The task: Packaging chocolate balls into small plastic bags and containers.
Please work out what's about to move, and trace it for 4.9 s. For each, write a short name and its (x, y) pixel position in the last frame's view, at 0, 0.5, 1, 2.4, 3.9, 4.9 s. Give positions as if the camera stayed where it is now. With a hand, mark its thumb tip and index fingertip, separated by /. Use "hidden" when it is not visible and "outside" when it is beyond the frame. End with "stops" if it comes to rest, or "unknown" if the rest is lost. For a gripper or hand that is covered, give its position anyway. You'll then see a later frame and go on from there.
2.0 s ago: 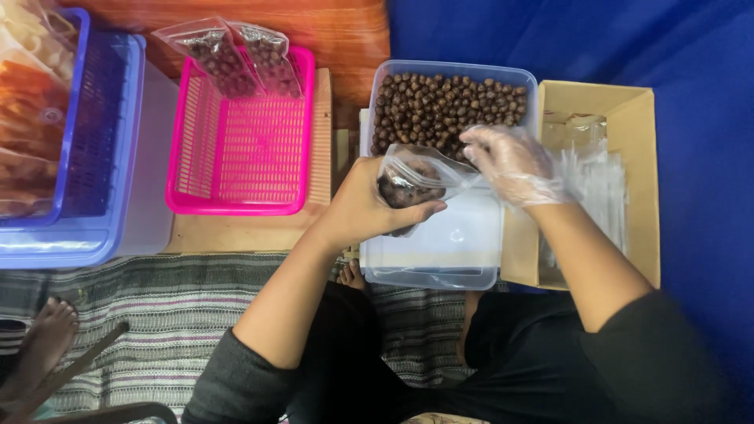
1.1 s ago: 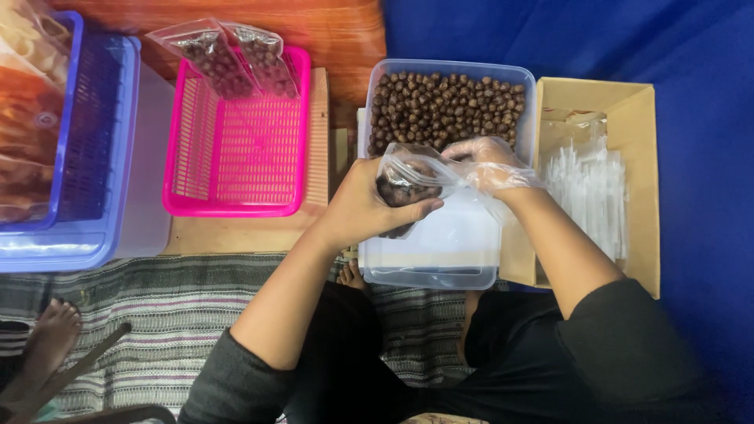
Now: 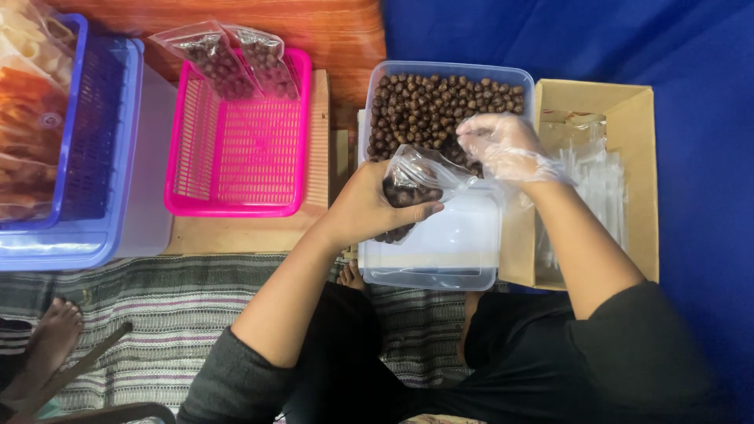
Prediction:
clear zip bag of chocolate balls: (411, 193) (409, 194) (409, 194) (409, 191) (407, 232) (406, 221)
left hand: (438, 222)/(428, 197) (437, 207)/(420, 189) (440, 209)/(425, 190) (437, 213)/(426, 187) (417, 175)/(413, 213) (419, 166)/(387, 199)
right hand: (466, 140)/(459, 132) (452, 152)/(447, 136) (443, 156)/(435, 156) (477, 194)/(429, 174) (430, 195)/(417, 160) (449, 206)/(428, 195)

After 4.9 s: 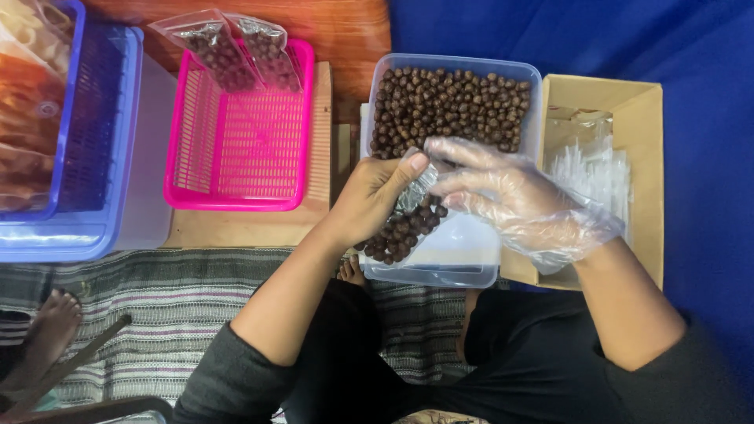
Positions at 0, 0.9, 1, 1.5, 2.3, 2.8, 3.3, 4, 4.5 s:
clear zip bag of chocolate balls: (406, 218) (407, 220) (410, 221) (414, 216) (419, 204) (420, 209) (420, 212) (416, 217) (419, 223)
left hand: (420, 162)/(387, 195) (421, 166)/(380, 198) (422, 167)/(381, 198) (422, 163)/(444, 180) (443, 174)/(447, 162) (424, 161)/(435, 158) (440, 180)/(447, 167) (424, 167)/(437, 163) (425, 162)/(437, 169)
right hand: (450, 203)/(429, 191) (459, 241)/(442, 208) (459, 231)/(446, 208) (462, 194)/(450, 201) (449, 166)/(455, 133) (439, 168)/(442, 155) (452, 174)/(452, 172) (438, 171)/(441, 171) (437, 166)/(444, 178)

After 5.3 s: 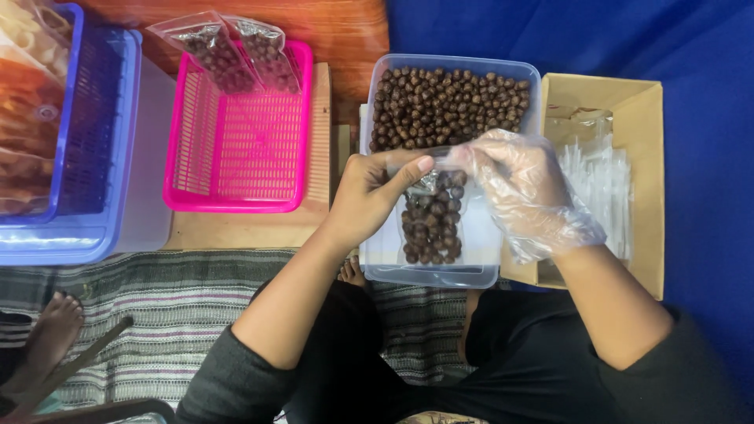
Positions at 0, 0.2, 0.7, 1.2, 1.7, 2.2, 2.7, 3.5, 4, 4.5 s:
clear zip bag of chocolate balls: (431, 210) (418, 170) (411, 160) (419, 218) (421, 230) (425, 219) (429, 211) stops
left hand: (429, 163)/(437, 159) (458, 187)/(412, 113) (446, 176)/(390, 108) (424, 251)/(421, 184) (390, 257)/(402, 206) (400, 243)/(407, 210) (493, 311)/(435, 261) (503, 310)/(500, 312) (515, 289)/(531, 288) (523, 315)/(502, 310)
right hand: (454, 143)/(449, 161) (457, 132)/(451, 147) (439, 155)/(435, 124) (448, 218)/(450, 230) (458, 235)/(456, 234) (458, 211)/(488, 218) (634, 184)/(548, 128) (579, 179)/(505, 115) (544, 160)/(501, 118) (481, 199)/(433, 180)

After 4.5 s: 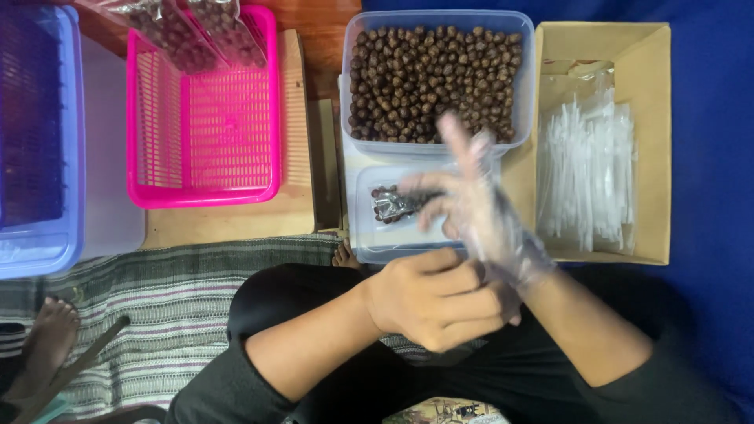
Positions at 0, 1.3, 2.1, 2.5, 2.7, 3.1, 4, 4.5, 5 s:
clear zip bag of chocolate balls: (403, 203) (403, 203) (403, 203) (403, 203) (403, 203) (403, 203) (429, 207) (485, 230) hidden
left hand: (522, 311)/(498, 304) (518, 288)/(499, 276) (520, 329)/(522, 325) (530, 354)/(510, 329) (445, 307)/(437, 316) (419, 251)/(407, 223) (400, 223)/(394, 183) (443, 230)/(433, 170) (492, 213)/(435, 116)
right hand: (471, 178)/(416, 159) (421, 229)/(423, 168) (397, 214)/(423, 160) (468, 176)/(467, 172) (484, 191)/(468, 157) (452, 218)/(467, 189) (437, 212)/(450, 191) (450, 207)/(463, 195) (535, 182)/(454, 135)

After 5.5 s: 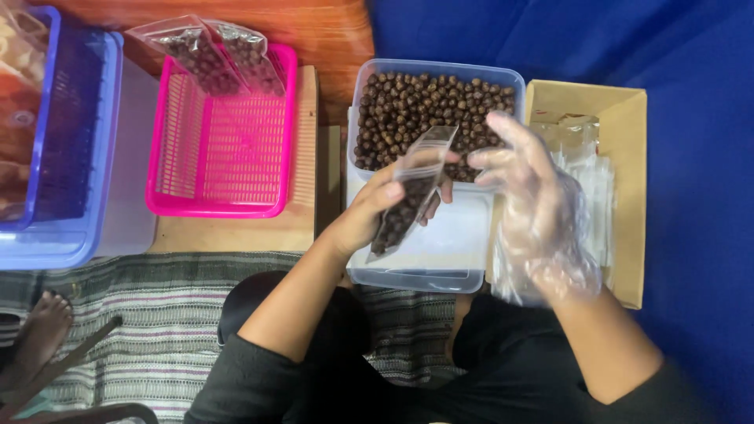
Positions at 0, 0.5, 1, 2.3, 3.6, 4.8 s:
clear zip bag of chocolate balls: (410, 194) (445, 153) (447, 150) (409, 231) (406, 230) (385, 250)
left hand: (398, 188)/(455, 158) (373, 164)/(451, 153) (374, 164)/(462, 156) (385, 198)/(461, 185) (398, 200)/(468, 205) (392, 208)/(463, 206)
right hand: (514, 177)/(493, 122) (451, 167)/(455, 148) (449, 178)/(447, 167) (469, 152)/(459, 135) (466, 168)/(452, 148) (467, 218)/(419, 191)

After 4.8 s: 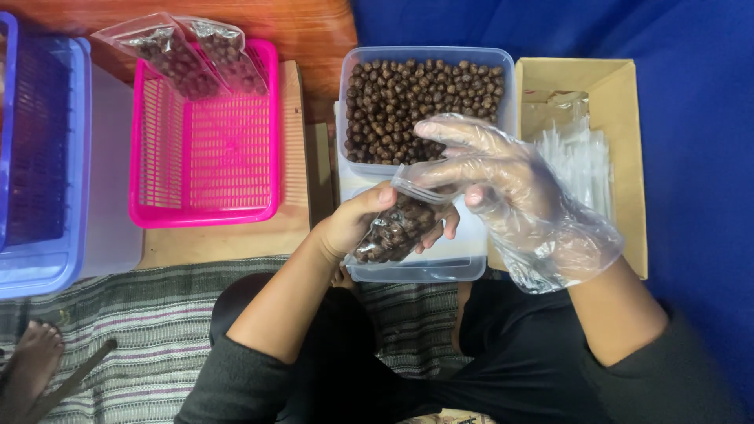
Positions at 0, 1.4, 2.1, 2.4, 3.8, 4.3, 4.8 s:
clear zip bag of chocolate balls: (406, 219) (421, 198) (421, 212) (425, 213) (426, 220) (425, 227) (419, 233)
left hand: (392, 195)/(464, 188) (453, 204)/(435, 212) (454, 184)/(438, 201) (442, 189)/(437, 201) (432, 188)/(437, 190) (432, 195)/(428, 198) (427, 198)/(424, 206)
right hand: (474, 197)/(418, 175) (457, 177)/(448, 184) (444, 179)/(429, 178) (457, 174)/(448, 163) (452, 194)/(448, 119) (453, 185)/(447, 161) (445, 200)/(444, 185)

